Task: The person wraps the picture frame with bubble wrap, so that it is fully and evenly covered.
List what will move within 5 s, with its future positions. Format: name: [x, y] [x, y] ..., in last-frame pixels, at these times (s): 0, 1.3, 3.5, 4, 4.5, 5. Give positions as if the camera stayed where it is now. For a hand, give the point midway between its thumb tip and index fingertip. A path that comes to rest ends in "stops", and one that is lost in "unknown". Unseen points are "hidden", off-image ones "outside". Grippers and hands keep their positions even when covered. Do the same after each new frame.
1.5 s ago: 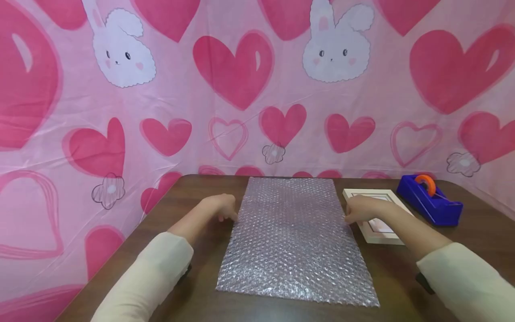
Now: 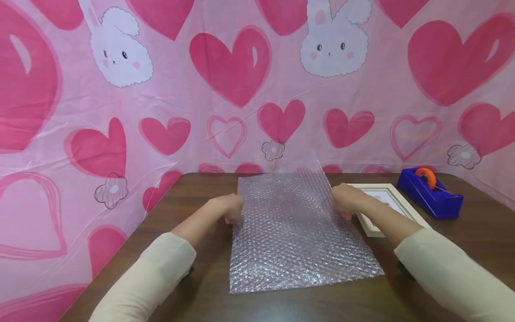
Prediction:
cream picture frame: [382, 207] [382, 207] [382, 207] [385, 201] [388, 195] [347, 166]
left hand: [235, 224] [245, 220] [367, 213] unknown
right hand: [339, 207] [329, 198] unknown

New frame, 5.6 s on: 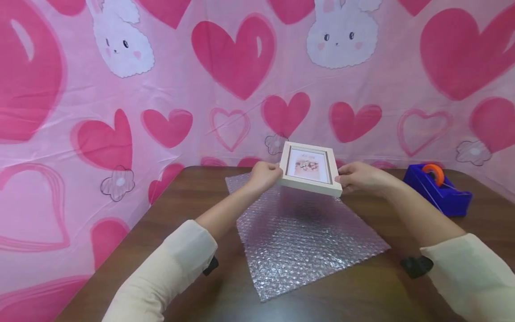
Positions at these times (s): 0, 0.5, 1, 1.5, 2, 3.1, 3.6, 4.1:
clear bubble wrap sheet: [296, 215] [296, 215] [296, 215] [296, 215] [296, 215] [306, 214] stops
cream picture frame: [309, 167] [290, 187] [283, 201] [283, 203] [286, 204] [302, 202] stops
left hand: [282, 173] [265, 193] [261, 205] [253, 216] unknown
right hand: [335, 181] [315, 201] [310, 211] [310, 219] [312, 221] [330, 214] [315, 253] [314, 283]

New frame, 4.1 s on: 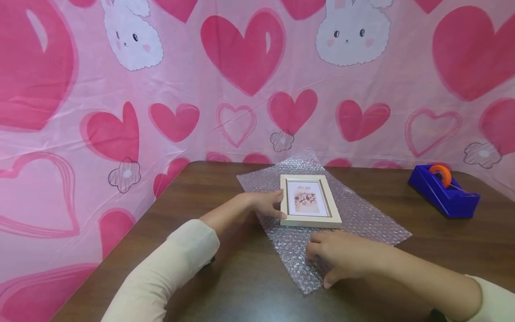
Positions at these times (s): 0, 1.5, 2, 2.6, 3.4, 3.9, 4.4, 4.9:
clear bubble wrap sheet: [312, 212] [310, 199] [309, 199] [308, 198] stops
left hand: [287, 205] [287, 192] [289, 203] [290, 206] unknown
right hand: [319, 280] [328, 184] [320, 188] [317, 197] [311, 179] [318, 148] unknown

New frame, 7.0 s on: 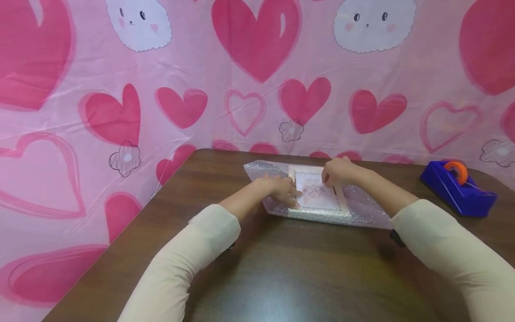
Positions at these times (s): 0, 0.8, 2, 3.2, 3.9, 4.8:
right hand: [328, 186] [332, 196] [386, 202] [401, 208] [386, 181] [327, 183]

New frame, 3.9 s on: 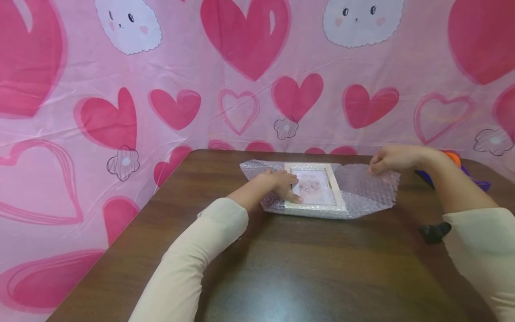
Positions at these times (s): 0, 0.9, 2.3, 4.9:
right hand: [380, 175] [322, 179] [321, 199] unknown

